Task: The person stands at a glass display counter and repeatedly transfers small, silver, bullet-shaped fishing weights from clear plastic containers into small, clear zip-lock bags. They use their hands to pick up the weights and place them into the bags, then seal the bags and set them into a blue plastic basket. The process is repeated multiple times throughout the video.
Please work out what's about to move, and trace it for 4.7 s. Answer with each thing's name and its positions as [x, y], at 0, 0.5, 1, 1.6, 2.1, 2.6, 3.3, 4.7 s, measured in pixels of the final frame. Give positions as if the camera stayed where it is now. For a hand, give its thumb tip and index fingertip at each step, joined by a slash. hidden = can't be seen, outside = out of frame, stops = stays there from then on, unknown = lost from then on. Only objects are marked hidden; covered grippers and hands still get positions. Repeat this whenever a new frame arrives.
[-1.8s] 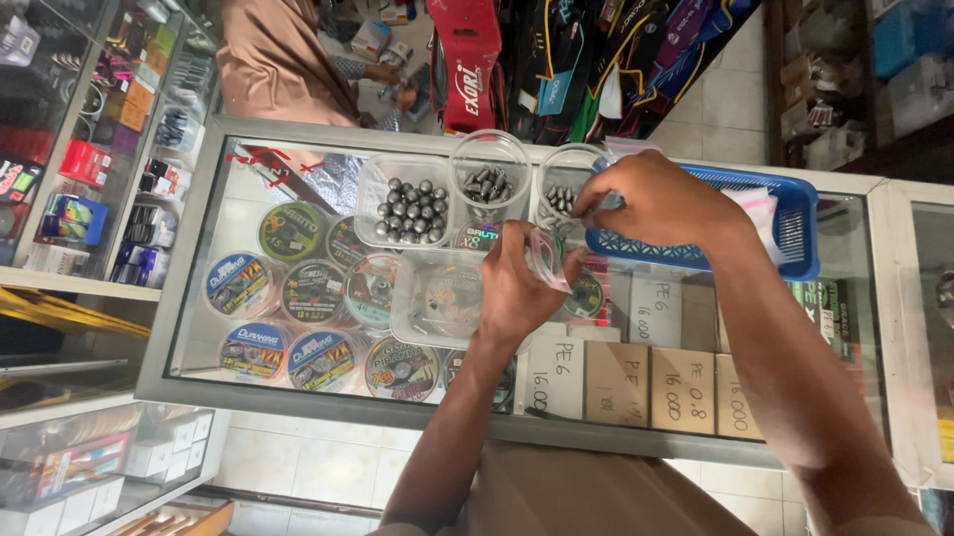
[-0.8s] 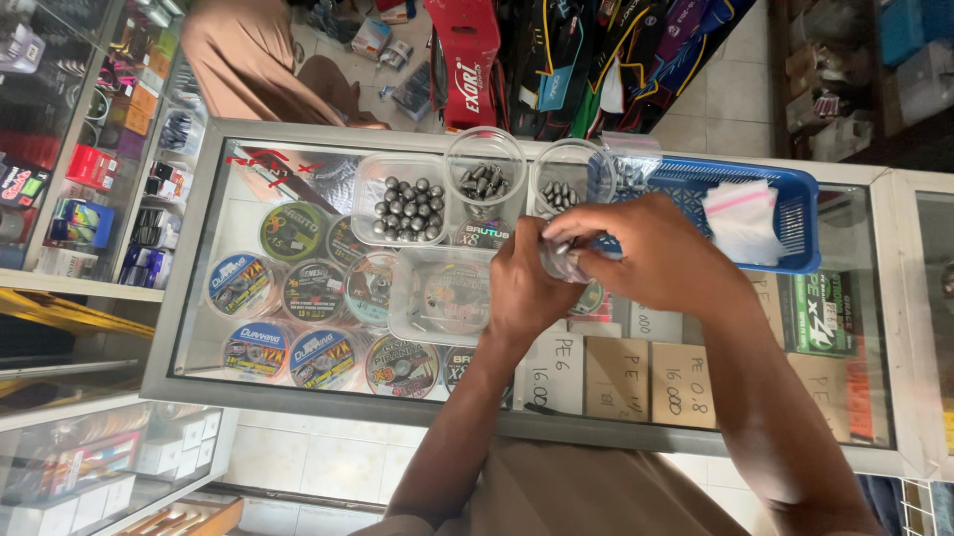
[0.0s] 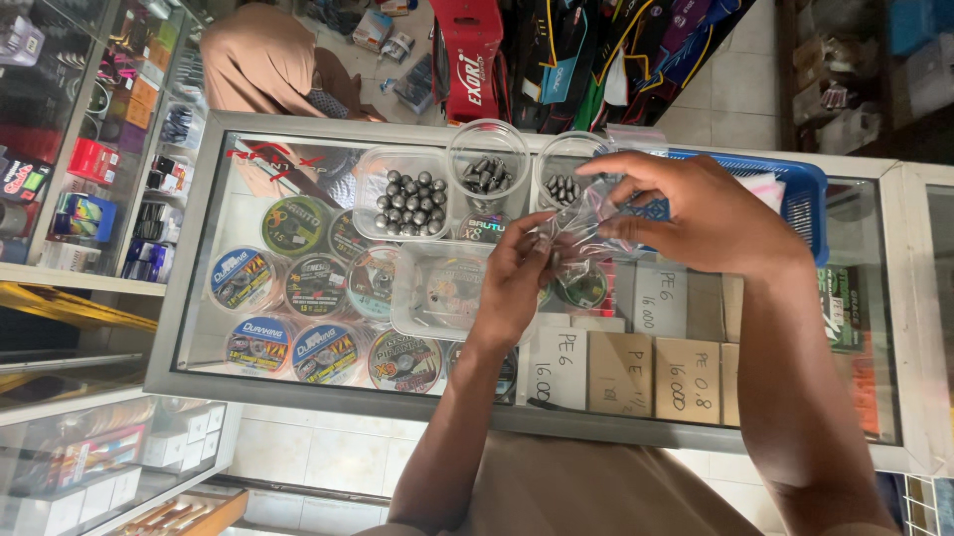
small clear zip-lock bag: [575, 228] [556, 235] [515, 245] [532, 249] [537, 246] [548, 245] [551, 243] [521, 244]
left hand: [545, 242]/[553, 218] [550, 253]/[540, 220] [581, 275]/[536, 213] [589, 269]/[553, 221] [592, 262]/[545, 213] [598, 261]/[552, 220] [603, 266]/[548, 205] [577, 261]/[517, 220]
right hand: [604, 226]/[579, 175] [577, 227]/[548, 200] [573, 179]/[556, 180] [567, 204]/[561, 209] [571, 200]/[566, 210] [569, 198]/[574, 207] [573, 202]/[555, 201] [621, 187]/[591, 166]

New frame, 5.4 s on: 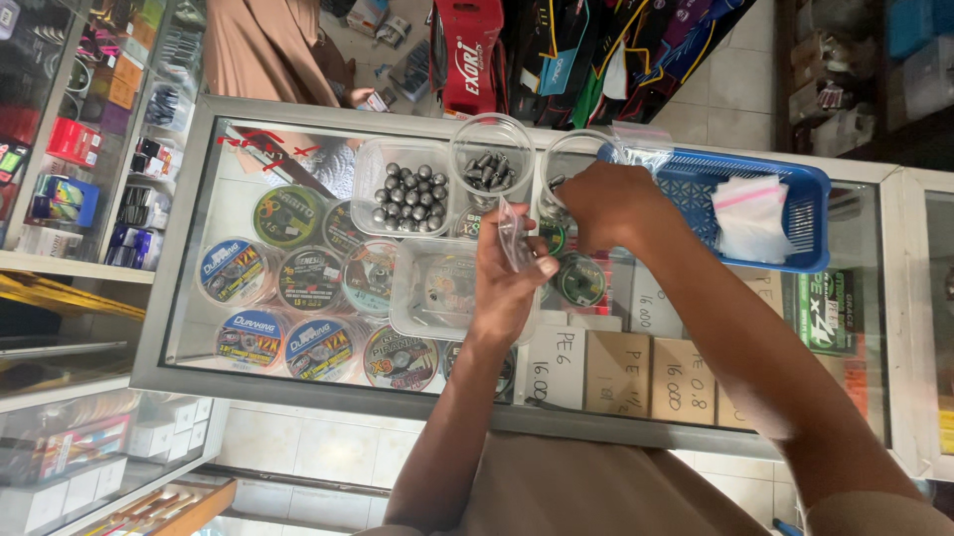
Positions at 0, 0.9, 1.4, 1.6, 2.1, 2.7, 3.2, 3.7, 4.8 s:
small clear zip-lock bag: [516, 240] [515, 242] [532, 242] [535, 233] [561, 237] [564, 240] [561, 238] [589, 208] [511, 233]
silver bullet-shaped fishing weight: hidden hidden hidden [579, 200] [590, 231] [582, 223] hidden hidden hidden
left hand: [561, 261]/[520, 209] [477, 263]/[530, 211] [495, 270]/[536, 206] [487, 238]/[537, 202] [609, 271]/[556, 193] [609, 257]/[550, 201] [598, 256]/[545, 199] [557, 239]/[549, 202] [506, 242]/[509, 210]
right hand: [590, 241]/[581, 224] [566, 231]/[578, 211] [567, 223]/[563, 202] [582, 204]/[576, 194] [595, 240]/[584, 221] [592, 230]/[572, 207] [592, 234]/[548, 201] [649, 185]/[585, 146] [619, 188]/[576, 166]

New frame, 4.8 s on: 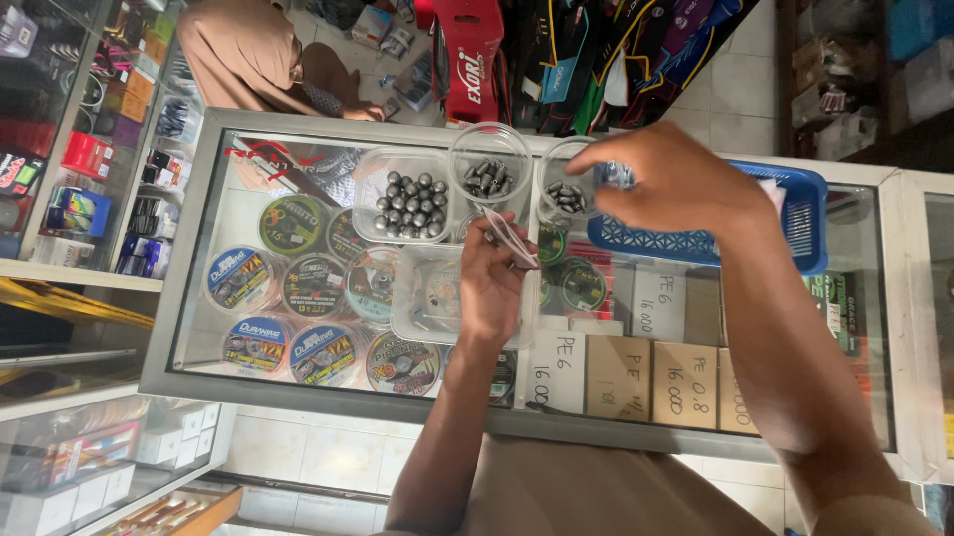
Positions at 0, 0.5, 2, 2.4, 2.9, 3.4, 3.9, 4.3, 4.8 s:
small clear zip-lock bag: [508, 240] [525, 240] [553, 248] [556, 254] [561, 256] [564, 254] [558, 251] [560, 244] [566, 248]
silver bullet-shaped fishing weight: hidden hidden [564, 244] [581, 231] [589, 245] hidden hidden hidden hidden
left hand: [504, 249]/[507, 217] [546, 270]/[518, 220] [594, 268]/[541, 208] [602, 275]/[547, 218] [603, 276]/[547, 209] [606, 273]/[546, 209] [602, 283]/[547, 217] [554, 242]/[556, 247] [553, 240]/[563, 241]
right hand: [611, 196]/[569, 175] [569, 243]/[561, 219] [578, 249]/[556, 237] [600, 237]/[579, 224] [600, 247]/[582, 236] [604, 229]/[583, 219] [584, 254]/[581, 249] [583, 261]/[591, 247] [601, 257]/[592, 240]

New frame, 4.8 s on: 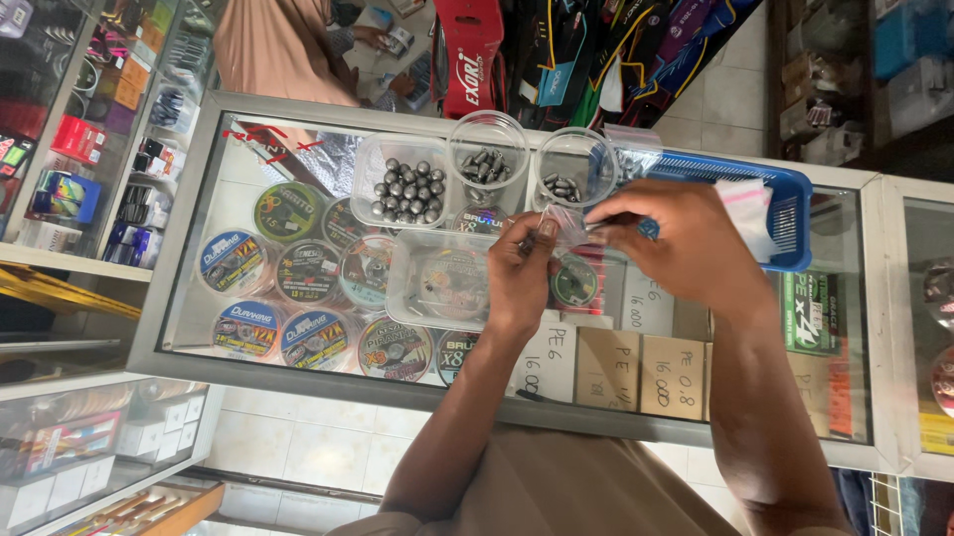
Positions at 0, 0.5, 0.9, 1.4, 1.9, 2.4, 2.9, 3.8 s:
small clear zip-lock bag: [560, 229] [576, 231] [641, 229] [753, 213] [736, 193] [712, 196] [718, 204] [730, 214]
left hand: [547, 223]/[558, 225] [556, 224]/[571, 215] [606, 262]/[598, 213] [725, 260]/[715, 232] [724, 248]/[714, 226] [706, 243]/[686, 229] [712, 242]/[694, 234] [718, 251]/[698, 244]
right hand: [595, 235]/[586, 218] [605, 226]/[581, 211] [682, 206]/[652, 189] [804, 157]/[786, 125] [745, 189]/[747, 177] [726, 200]/[719, 185] [730, 193]/[723, 194] [722, 207]/[714, 198]

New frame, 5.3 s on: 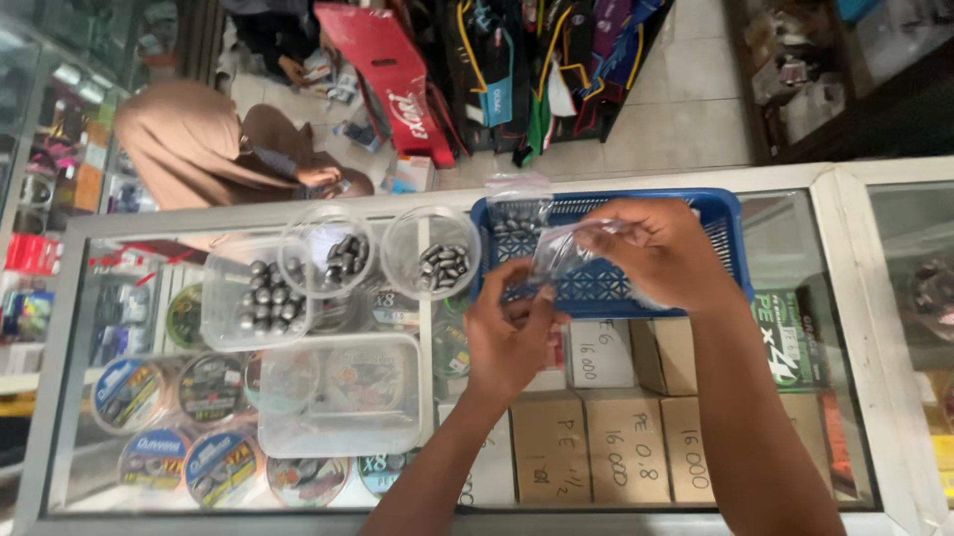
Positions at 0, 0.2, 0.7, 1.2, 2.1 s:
small clear zip-lock bag: [558, 264] [552, 242] [501, 218] [497, 194] [506, 219]
left hand: [543, 296]/[532, 269] [546, 294]/[530, 266] [558, 293]/[551, 284] [542, 297]/[530, 313] [546, 318]/[535, 331]
right hand: [587, 238]/[576, 236] [578, 224]/[565, 224] [528, 214]/[520, 213] [529, 165]/[531, 163] [640, 275]/[642, 277]

